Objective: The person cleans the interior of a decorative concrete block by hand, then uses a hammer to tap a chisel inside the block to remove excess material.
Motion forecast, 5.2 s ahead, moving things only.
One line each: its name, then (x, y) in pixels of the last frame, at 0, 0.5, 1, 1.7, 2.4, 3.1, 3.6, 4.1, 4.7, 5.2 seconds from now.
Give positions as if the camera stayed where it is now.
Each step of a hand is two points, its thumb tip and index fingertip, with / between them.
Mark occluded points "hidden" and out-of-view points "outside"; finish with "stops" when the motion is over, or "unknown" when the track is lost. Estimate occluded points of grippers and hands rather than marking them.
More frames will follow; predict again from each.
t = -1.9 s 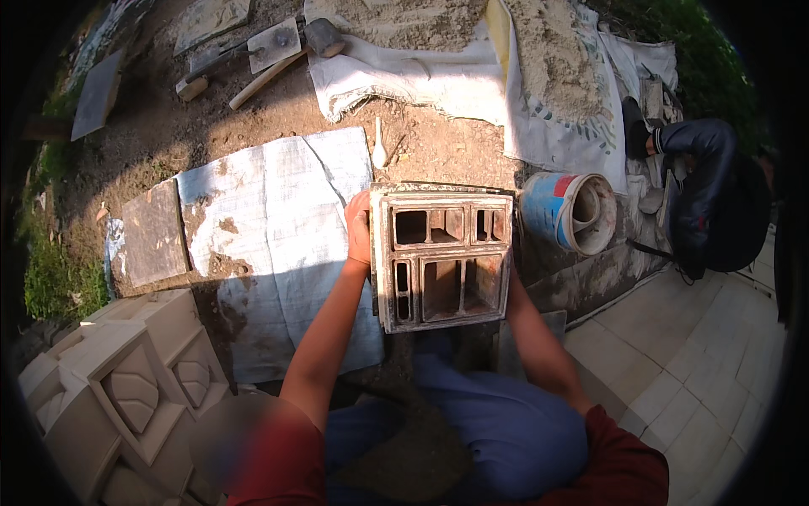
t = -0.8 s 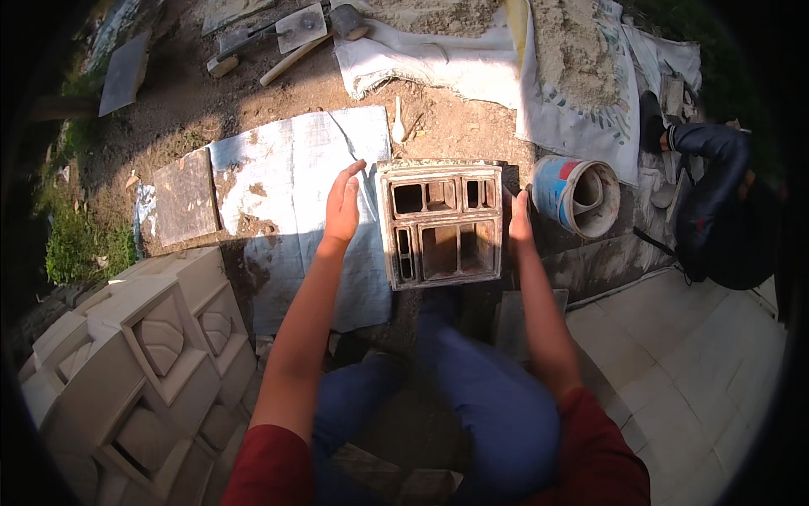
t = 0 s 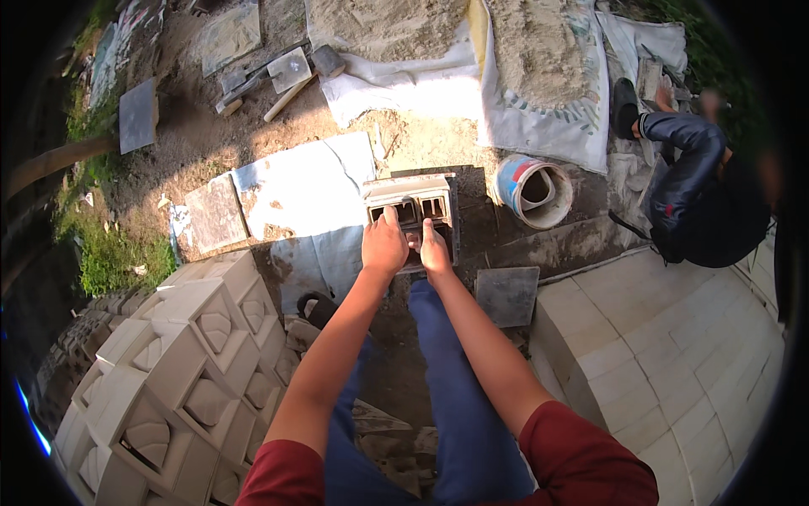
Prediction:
left hand: (395, 230)/(391, 214) (416, 225)/(409, 215) (415, 229)/(409, 219) (409, 231)/(409, 221) (361, 205)/(372, 194) (354, 212)/(371, 205) (362, 210)/(379, 202) stops
right hand: (430, 215)/(413, 231) (432, 221)/(428, 234) (431, 229)/(428, 233) (432, 218)/(420, 243) (432, 220)/(426, 240) (390, 247)/(407, 217) (397, 235)/(409, 217) stops

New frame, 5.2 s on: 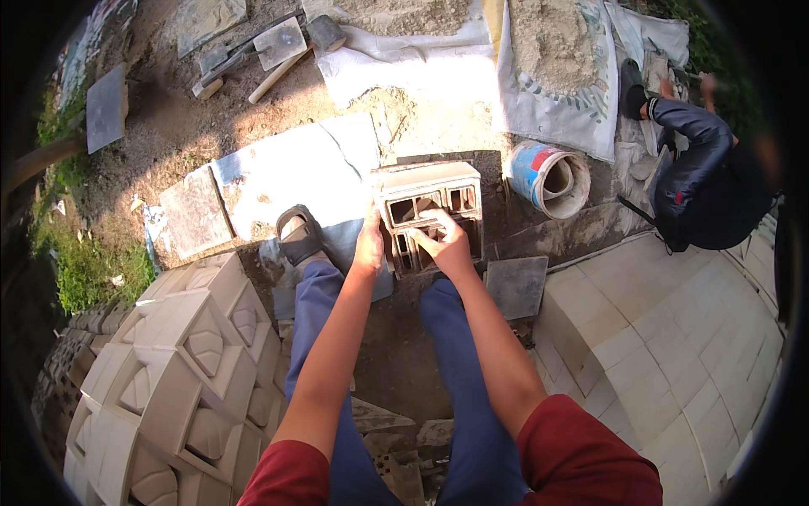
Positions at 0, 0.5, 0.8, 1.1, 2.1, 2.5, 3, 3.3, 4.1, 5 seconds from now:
left hand: (374, 206)/(387, 196) (403, 190)/(377, 179) (406, 185)/(372, 176) (414, 204)/(385, 177) (404, 219)/(366, 184) (402, 211)/(359, 186) (391, 219)/(360, 208) (342, 210)/(324, 198) (255, 206)/(270, 187) (217, 148)/(236, 142)
right hand: (413, 231)/(422, 218) (416, 235)/(423, 220) (414, 233)/(421, 217) (424, 241)/(438, 224) (420, 210)/(422, 232) (421, 207)/(424, 221) (447, 244)/(455, 236) (454, 226)/(457, 232) (442, 210)/(447, 208) (337, 129)/(347, 130)

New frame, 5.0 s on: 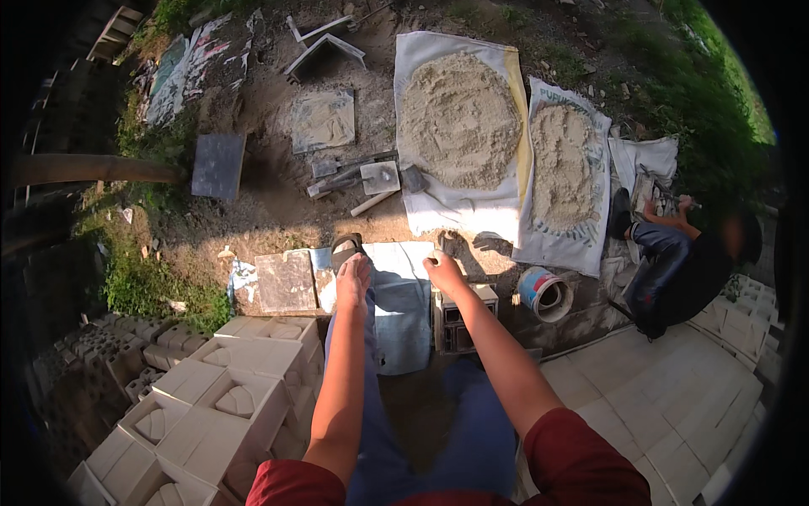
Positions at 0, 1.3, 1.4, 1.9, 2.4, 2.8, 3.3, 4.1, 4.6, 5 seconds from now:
rubber mallet with wooden handle: (397, 190) (397, 190) (397, 190) (397, 190) (397, 190) (397, 190) (397, 190) (412, 194) (452, 247) (511, 337)
square-bladed trowel: (370, 178) (370, 178) (370, 178) (370, 178) (362, 185) (352, 194) (354, 197) (355, 190) stops
left hand: (353, 257)/(359, 253) (319, 211)/(315, 210) (311, 214)/(307, 211) (339, 206)/(336, 194) (333, 210)/(335, 201) (325, 224)/(323, 216) (324, 224)/(318, 217) (331, 211)/(321, 200) (384, 254)/(377, 248) (430, 296)/(423, 299)
right hand: (424, 261)/(427, 260) (354, 176)/(354, 174) (346, 177)/(348, 173) (395, 203)/(395, 207) (360, 163)/(357, 156) (357, 167)/(355, 161) (358, 182)/(352, 176) (393, 191)/(399, 200) (448, 261)/(438, 273) (505, 348)/(495, 355)

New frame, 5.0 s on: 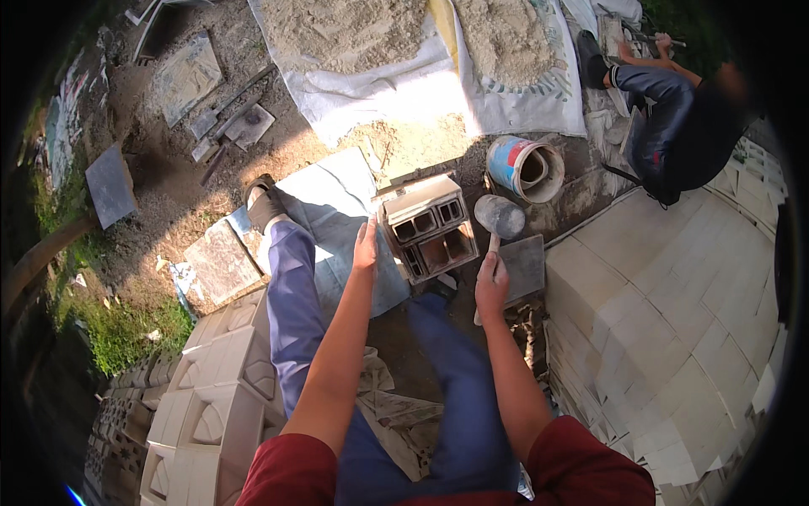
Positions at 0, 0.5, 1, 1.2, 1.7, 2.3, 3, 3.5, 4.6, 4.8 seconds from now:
rubber mallet with wooden handle: (496, 237) (475, 229) (473, 224) (473, 224) (470, 232) (471, 240) (456, 253) (466, 256) (481, 241) (485, 244)
left hand: (372, 216)/(371, 221) (372, 215)/(383, 206) (372, 219)/(389, 209) (371, 218)/(382, 210) (378, 215)/(385, 208) (387, 216)/(380, 210) (389, 215)/(381, 207) (393, 215)/(388, 198) (386, 208)/(391, 206) (385, 209)/(390, 206)
right hand: (492, 255)/(482, 267) (473, 243)/(471, 251) (472, 240)/(470, 246) (472, 239)/(469, 245) (470, 245)/(469, 252) (467, 255)/(467, 257) (457, 265)/(459, 266) (465, 268)/(464, 272) (477, 253)/(474, 262) (480, 258)/(476, 268)

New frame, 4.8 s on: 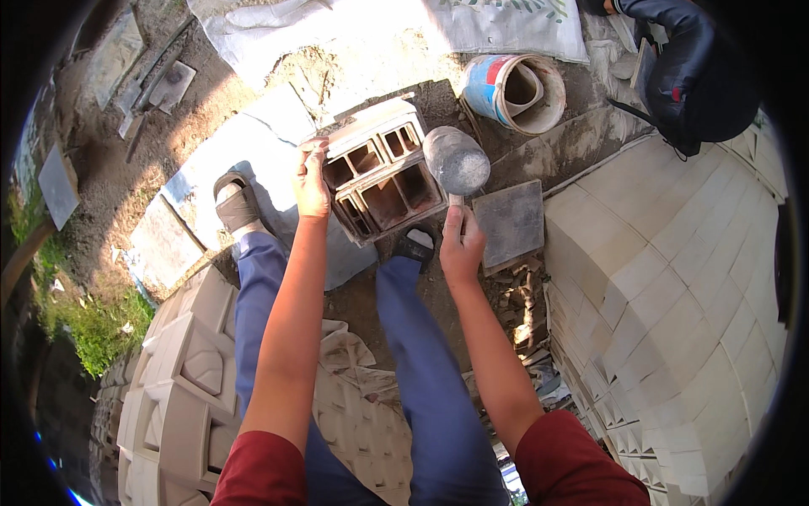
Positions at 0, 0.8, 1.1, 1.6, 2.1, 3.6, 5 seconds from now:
rubber mallet with wooden handle: (456, 187) (425, 255) (424, 259) (431, 261) (447, 240) (437, 241) (448, 198)
left hand: (317, 151)/(323, 147) (308, 148)/(323, 143) (296, 145)/(311, 138) (304, 146)/(318, 139) (308, 138)/(315, 131) (293, 124)/(305, 111) (285, 133)/(292, 122)
right hand: (451, 207)/(447, 222) (430, 269)/(437, 280) (426, 272)/(434, 283) (429, 271)/(436, 280) (447, 262)/(451, 269) (439, 265)/(442, 266) (457, 228)/(462, 239)

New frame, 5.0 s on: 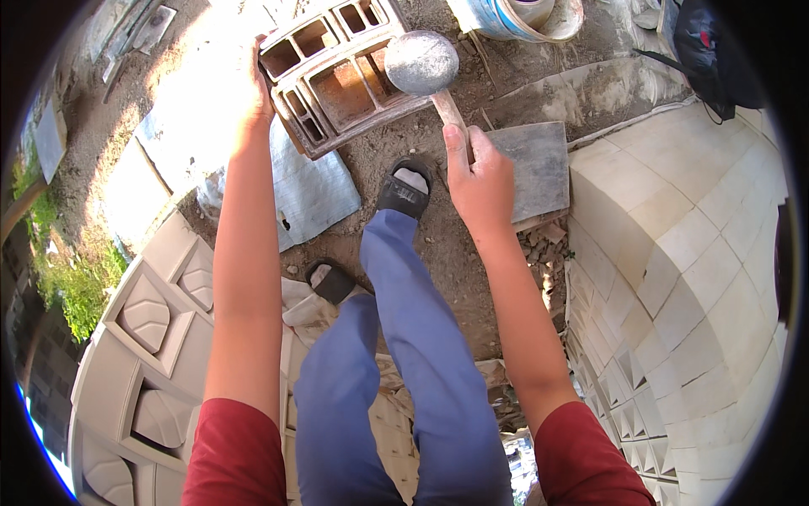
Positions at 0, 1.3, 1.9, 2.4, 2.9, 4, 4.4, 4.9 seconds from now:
rubber mallet with wooden handle: (437, 92) (398, 76) (446, 54) outside outside outside stops
left hand: (249, 42)/(263, 36) (256, 45)/(276, 36) (250, 57)/(271, 53) (252, 66)/(283, 67) (271, 69)/(284, 70) (314, 94)/(283, 73) (289, 86)/(262, 76) (260, 95)/(278, 83)
right hand: (449, 130)/(460, 155) (402, 124)/(425, 146) (435, 102)/(451, 133) outside outside (376, 88)/(374, 56) (331, 71)/(372, 34) (310, 73)/(380, 45)

